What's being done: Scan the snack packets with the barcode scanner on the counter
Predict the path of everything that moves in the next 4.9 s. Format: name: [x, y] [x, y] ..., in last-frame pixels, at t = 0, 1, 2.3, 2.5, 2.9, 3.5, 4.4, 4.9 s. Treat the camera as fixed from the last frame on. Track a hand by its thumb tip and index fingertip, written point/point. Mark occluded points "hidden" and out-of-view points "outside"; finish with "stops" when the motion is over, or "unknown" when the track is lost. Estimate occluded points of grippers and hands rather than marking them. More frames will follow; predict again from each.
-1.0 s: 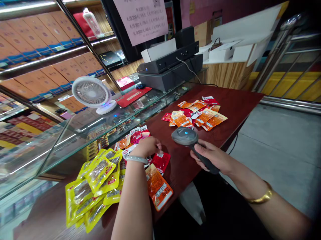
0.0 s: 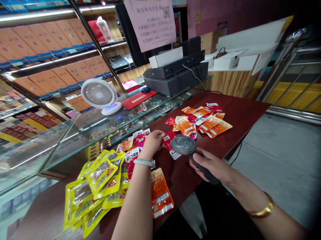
gray barcode scanner: [190, 151] [191, 152] [162, 133] [163, 134] [161, 133] [161, 134] [164, 131] [164, 129]
magenta snack packet: [146, 144] [146, 144] [146, 144] [146, 144] [146, 144] [146, 144] [141, 142] [148, 151]
small red and white snack packet: hidden hidden [141, 138] [142, 138] [141, 133] [142, 127] hidden hidden
left hand: [166, 134]/[165, 137] [166, 132]/[166, 128] [144, 140]/[136, 141] [146, 141]/[138, 142] [135, 134]/[136, 138] [140, 132]/[141, 135] [150, 140]/[141, 137] [150, 135]/[147, 126]
right hand: [192, 155]/[190, 158] [194, 154]/[193, 158] [157, 127]/[161, 136] [155, 130]/[161, 137] [157, 129]/[159, 137] [158, 130]/[159, 138] [160, 127]/[161, 135] [162, 124]/[167, 133]

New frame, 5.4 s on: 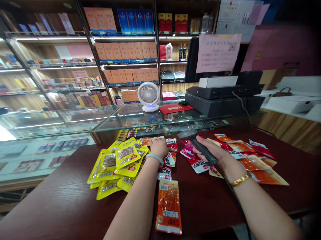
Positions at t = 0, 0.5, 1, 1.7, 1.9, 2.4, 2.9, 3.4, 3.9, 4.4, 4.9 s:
gray barcode scanner: [197, 143] [195, 143] [194, 145] [195, 145] [195, 145] [194, 146] [191, 150] [193, 149] [191, 158] [204, 174] [199, 179]
small red and white snack packet: [172, 145] [173, 145] [170, 134] [183, 146] [184, 147] [184, 147] hidden hidden hidden hidden hidden
red and white snack packet: [170, 159] [170, 159] [170, 159] [170, 159] [169, 159] [169, 154] [167, 141] [167, 141] [171, 139] [193, 149] [193, 149]
left hand: [174, 148]/[165, 146] [174, 149]/[166, 148] [168, 135]/[164, 139] [175, 147]/[176, 143] [174, 149]/[170, 150] [173, 143]/[170, 144] [162, 131]/[159, 134] [161, 131]/[159, 134] [164, 130]/[162, 134] [177, 146]/[175, 144] [177, 156]/[172, 152]
right hand: [197, 137]/[198, 147] [195, 139]/[196, 149] [193, 140]/[195, 150] [195, 140]/[195, 149] [195, 140]/[196, 149] [194, 141]/[196, 150] [190, 146]/[191, 152] [193, 143]/[192, 151] [189, 160]/[188, 161] [202, 175]/[204, 179] [200, 179]/[197, 182]

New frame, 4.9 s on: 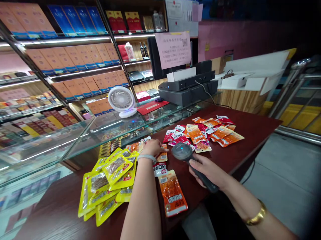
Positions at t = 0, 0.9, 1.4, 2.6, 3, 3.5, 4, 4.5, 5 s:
gray barcode scanner: [189, 160] [189, 164] [194, 163] [199, 176] [206, 191] [211, 181] [217, 163] [197, 170] [194, 174]
small orange snack packet: [162, 155] [165, 147] [166, 144] [182, 153] stops
large orange snack packet: [173, 193] [173, 193] [173, 193] [173, 193] [177, 205] [180, 182] [190, 140] [191, 148] [191, 148]
left hand: [168, 150]/[162, 148] [162, 135]/[158, 138] [160, 133]/[156, 136] [173, 160]/[167, 158] [178, 201]/[163, 201] [175, 182]/[171, 179] [190, 146]/[181, 138] [164, 170]/[153, 166] [168, 181]/[155, 176]
right hand: [189, 160]/[189, 163] [190, 166]/[188, 167] [195, 166]/[193, 168] [202, 183]/[197, 181] [213, 199]/[199, 191] [220, 186]/[211, 190] [221, 166]/[217, 175] [200, 172]/[201, 180] [197, 176]/[197, 182]

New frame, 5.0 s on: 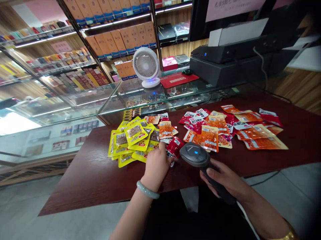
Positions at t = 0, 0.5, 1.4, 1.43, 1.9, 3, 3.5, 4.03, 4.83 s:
gray barcode scanner: [202, 164] [216, 159] [210, 159] [210, 159] [209, 161] [216, 153] [208, 154] [209, 158] [213, 160]
red and white snack packet: [174, 149] [190, 136] [226, 133] [226, 133] [226, 133] [226, 133] [226, 133] [226, 133] hidden
small orange snack packet: [166, 130] [166, 130] [173, 145] [173, 146] [178, 148] [211, 127] [210, 132] stops
small orange snack packet: hidden hidden [169, 130] [169, 130] [169, 130] [169, 130] [175, 139] [175, 140] [206, 124]
left hand: [174, 158]/[164, 150] [189, 145]/[180, 136] [173, 149]/[166, 143] [171, 148]/[164, 142] [172, 146]/[169, 143] [193, 131]/[188, 123] [173, 140]/[171, 132] [172, 137]/[165, 129] [192, 122]/[186, 115]
right hand: [205, 169]/[203, 171] [219, 162]/[214, 165] [212, 162]/[210, 166] [212, 162]/[210, 166] [211, 164]/[209, 168] [220, 154]/[213, 158] [212, 155]/[207, 159] [212, 159]/[207, 162] [217, 162]/[209, 164]

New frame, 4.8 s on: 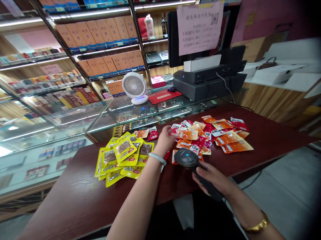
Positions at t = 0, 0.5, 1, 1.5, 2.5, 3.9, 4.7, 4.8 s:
gray barcode scanner: [194, 167] [188, 166] [184, 164] [192, 153] [188, 157] [184, 155] stops
red and white snack packet: [166, 157] [163, 159] [162, 157] hidden [189, 134] stops
small red and white snack packet: [152, 134] [152, 134] [152, 134] [152, 134] [165, 141] hidden hidden hidden
small orange snack packet: [141, 133] [141, 133] [141, 133] [141, 133] [141, 133] hidden [160, 140] [163, 144]
left hand: [177, 134]/[171, 127] [162, 161]/[154, 158] [161, 160]/[155, 154] unknown
right hand: [196, 168]/[192, 171] [190, 167]/[187, 170] [186, 165]/[183, 168] [193, 153]/[191, 158] [190, 157]/[188, 161] [184, 155]/[184, 160] stops

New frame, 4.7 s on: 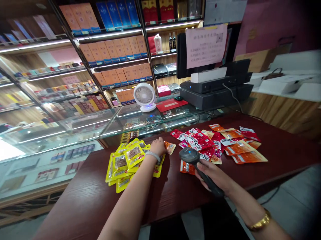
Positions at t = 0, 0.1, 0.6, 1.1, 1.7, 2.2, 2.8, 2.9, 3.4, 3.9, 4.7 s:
gray barcode scanner: [196, 164] [196, 163] [198, 163] [209, 159] [200, 164] [180, 170] [166, 147] [169, 143] [179, 141] [177, 141] [176, 142]
small orange snack packet: [169, 147] [172, 151] [174, 149] [187, 142] [206, 137] stops
yellow snack packet: [134, 155] [134, 155] [134, 155] [134, 155] [134, 155] [135, 153] [141, 144] [144, 138] [156, 137] [155, 140] [166, 151]
left hand: [169, 153]/[162, 142] [170, 154]/[164, 141] [170, 150]/[167, 145] [186, 140]/[183, 139] [174, 153]/[171, 143] [137, 159]/[121, 156] [138, 150]/[133, 148] [142, 144]/[137, 143] [153, 143]/[149, 141] [153, 143]/[149, 141] [145, 152]/[138, 151]
right hand: [196, 163]/[195, 167] [197, 162]/[194, 166] [198, 162]/[196, 166] [209, 159]/[206, 163] [200, 165]/[200, 170] [179, 171]/[181, 177] [166, 141]/[162, 147] [167, 135]/[164, 142] [174, 133]/[172, 139] [174, 134]/[173, 141] [173, 138]/[177, 145]

